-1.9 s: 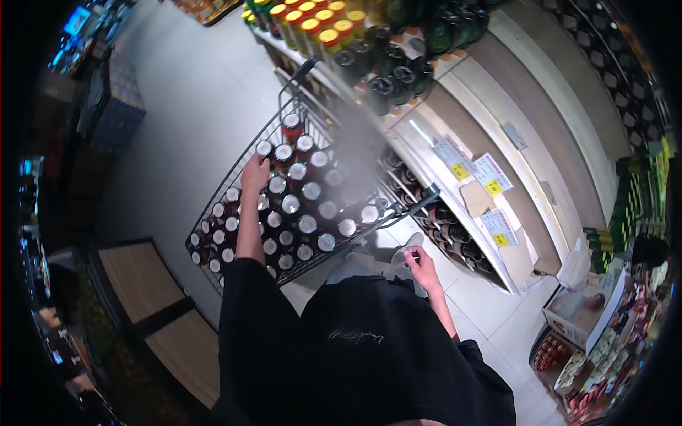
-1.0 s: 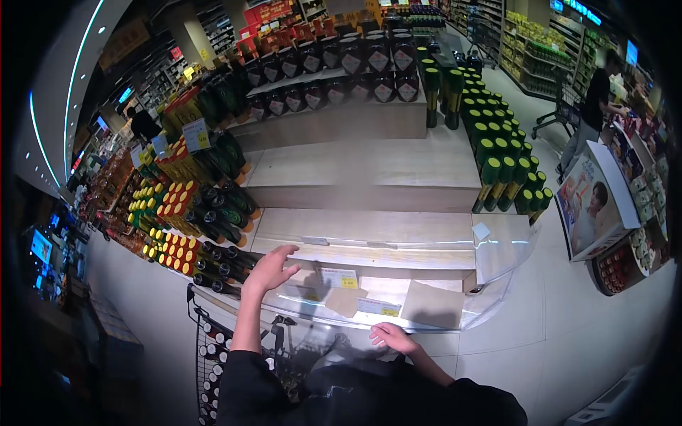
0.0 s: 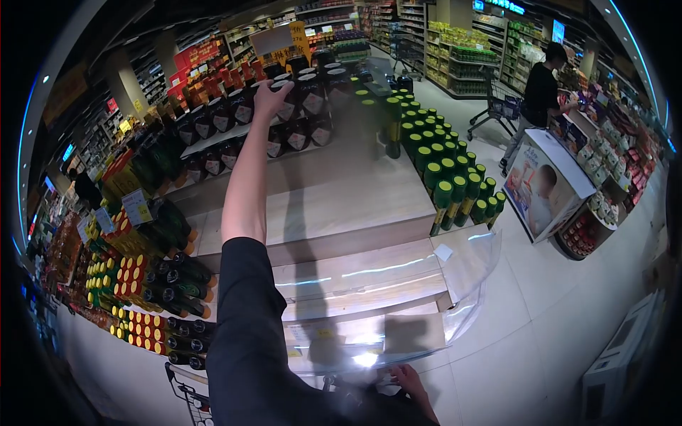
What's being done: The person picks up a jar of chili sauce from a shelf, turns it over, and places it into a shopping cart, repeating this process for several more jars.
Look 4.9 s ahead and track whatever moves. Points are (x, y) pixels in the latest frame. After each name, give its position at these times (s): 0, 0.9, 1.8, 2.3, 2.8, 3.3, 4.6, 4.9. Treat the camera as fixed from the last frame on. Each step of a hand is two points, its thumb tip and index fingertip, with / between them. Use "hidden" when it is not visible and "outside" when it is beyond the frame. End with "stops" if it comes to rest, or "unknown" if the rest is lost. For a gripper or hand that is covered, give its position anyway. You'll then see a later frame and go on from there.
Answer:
glass jar of red chili sauce: (283, 102) (286, 149) (361, 270) (367, 287) (372, 306) (368, 318) outside outside
left hand: (290, 83)/(269, 80) (295, 115)/(289, 129) (339, 212)/(372, 231) (344, 232)/(369, 238) (315, 246)/(368, 242) (320, 256)/(363, 254) outside outside
right hand: (393, 368)/(394, 368) (370, 300)/(358, 303) (387, 270)/(349, 266) (394, 289)/(350, 290) (348, 322)/(375, 294) (342, 334)/(381, 305) (289, 424)/outside outside

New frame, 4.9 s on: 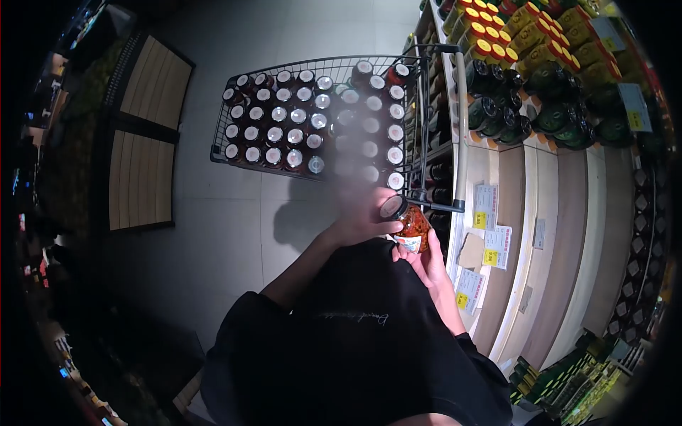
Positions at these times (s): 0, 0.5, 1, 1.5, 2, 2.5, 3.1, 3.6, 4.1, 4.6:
glass jar of red chili sauce: (407, 225) (347, 123) (345, 64) (352, 72) (345, 77) (345, 77) (345, 77) (345, 77) (345, 77) hidden
left hand: (399, 228)/(399, 200) (343, 139)/(337, 112) (348, 77)/(340, 59) (357, 79)/(347, 70) (340, 69)/(340, 75) (328, 97)/(333, 103) (322, 117)/(329, 122) (383, 165)/(375, 139) (459, 233)/(473, 214) (475, 279)/(490, 269)
right hand: (433, 226)/(403, 222) (405, 201)/(391, 202) (423, 214)/(415, 212) (425, 216)/(417, 215) (420, 217)/(411, 218) (417, 217)/(409, 219) (421, 224)/(414, 225) (443, 248)/(445, 244) (462, 280)/(457, 286) (468, 317)/(459, 314)

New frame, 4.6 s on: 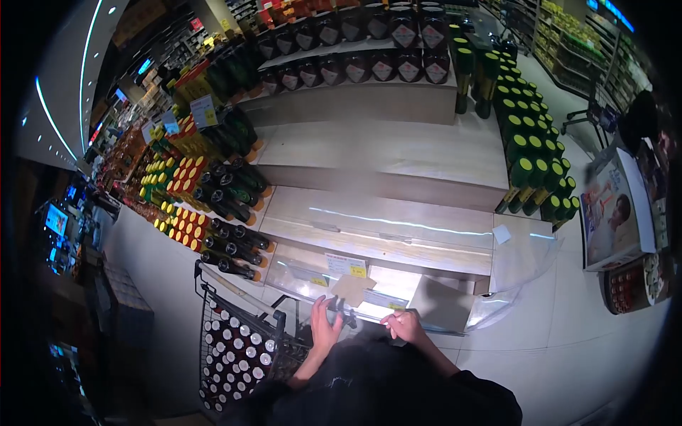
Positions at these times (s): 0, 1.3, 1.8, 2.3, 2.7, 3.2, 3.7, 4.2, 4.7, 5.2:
glass jar of red chili sauce: (376, 24) (376, 24) (388, 12) (366, 8) (412, 131) (486, 270) (494, 283) (476, 280) (474, 263) (476, 283)
left hand: (339, 315)/(329, 301) (405, 15)/(389, 4) (409, 16)/(390, 7) (387, 5)/(366, 4) (401, 87)/(386, 83) (507, 206)/(492, 194) (523, 188)/(532, 217) (510, 160)/(527, 192) (495, 137)/(524, 173) (501, 148)/(526, 169)
right hand: (389, 318)/(386, 326) (397, 322)/(399, 325) (399, 322)/(403, 323) (403, 320)/(405, 321) (437, 256)/(430, 245) (502, 284)/(455, 252) (514, 299)/(461, 261) (510, 293)/(444, 252) (502, 283)/(423, 258) (497, 290)/(402, 277)

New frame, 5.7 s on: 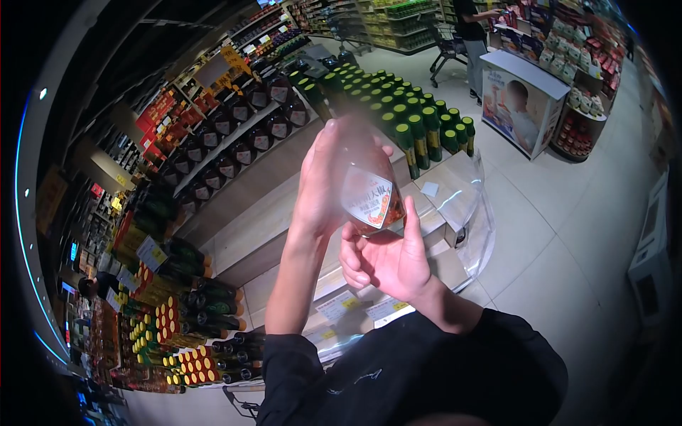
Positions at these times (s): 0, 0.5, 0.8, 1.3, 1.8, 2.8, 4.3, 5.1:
glass jar of red chili sauce: (368, 185) (384, 190) (380, 201) (374, 228) (308, 303) outside outside outside
left hand: (329, 122)/(364, 125) (334, 154)/(359, 135) (344, 160)/(367, 144) (338, 193)/(351, 176) (274, 310)/(281, 290) outside outside outside
right hand: (415, 194)/(347, 234) (366, 237)/(401, 196) (363, 248)/(410, 207) (361, 278)/(396, 230) (331, 311)/(325, 286) (336, 387)/(337, 387) (335, 374)/(338, 371) (336, 365)/(337, 365)

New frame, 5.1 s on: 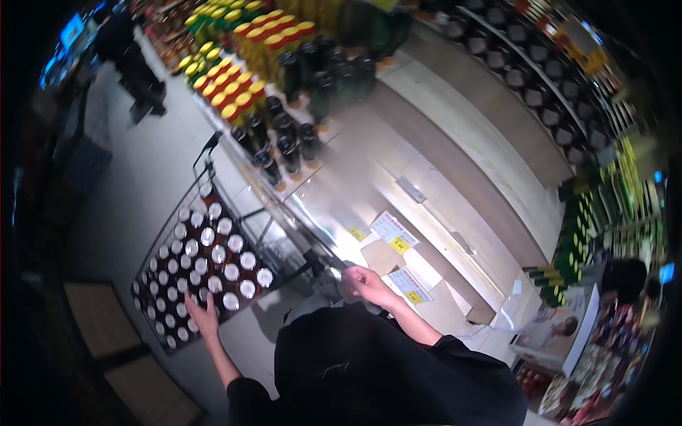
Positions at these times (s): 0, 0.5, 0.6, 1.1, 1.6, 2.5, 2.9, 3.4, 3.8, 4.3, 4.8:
glass jar of red chili sauce: (601, 138) (601, 138) (601, 138) (601, 138) (601, 140) (579, 165) (546, 253) (537, 283) (532, 286) (516, 289) (494, 305)
left hand: (209, 295)/(186, 289) (288, 223)/(283, 196) (327, 217)/(328, 191) (554, 197)/(566, 176) (609, 153)/(606, 119) (586, 177)/(582, 156) (549, 276)/(562, 239) (541, 317)/(558, 270) (518, 306)/(541, 271) (504, 305)/(526, 271) (488, 328)/(534, 289)
right hand: (347, 277)/(343, 275) (380, 285)/(383, 280) (392, 285)/(395, 280) (434, 299)/(432, 297) (447, 325)/(443, 323) (446, 323)/(443, 323) (493, 307)/(484, 299) (556, 295)/(547, 270) (551, 296)/(550, 276) (533, 300)/(529, 274) (513, 304)/(506, 282)

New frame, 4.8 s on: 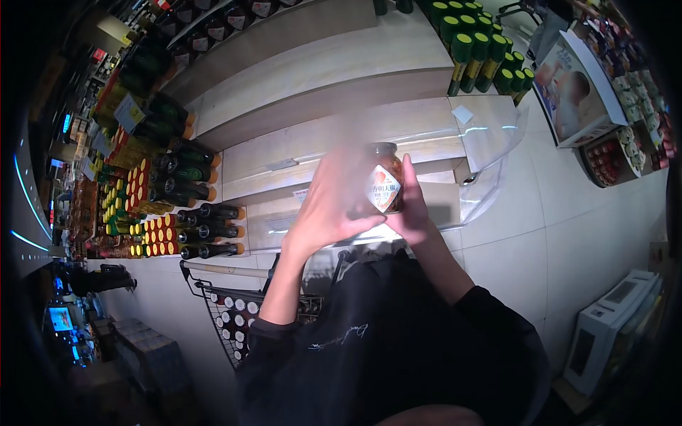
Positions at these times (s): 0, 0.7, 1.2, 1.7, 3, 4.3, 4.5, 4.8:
glass jar of red chili sauce: (383, 181) (386, 192) (414, 168) (412, 172) (308, 294) (263, 394) (255, 382) (261, 369)
left hand: (377, 216)/(360, 139) (372, 212)/(398, 150) (404, 217)/(361, 127) (403, 221)/(360, 137) (335, 314)/(281, 279) (275, 384)/(265, 383) (267, 371)/(255, 373) (272, 358)/(259, 358)
right hand: (408, 156)/(368, 152) (409, 162)/(367, 160) (431, 165)/(383, 157) (428, 169)/(377, 163) (338, 257)/(308, 280) (303, 376)/(305, 371) (313, 366)/(317, 361) (318, 360)/(324, 354)

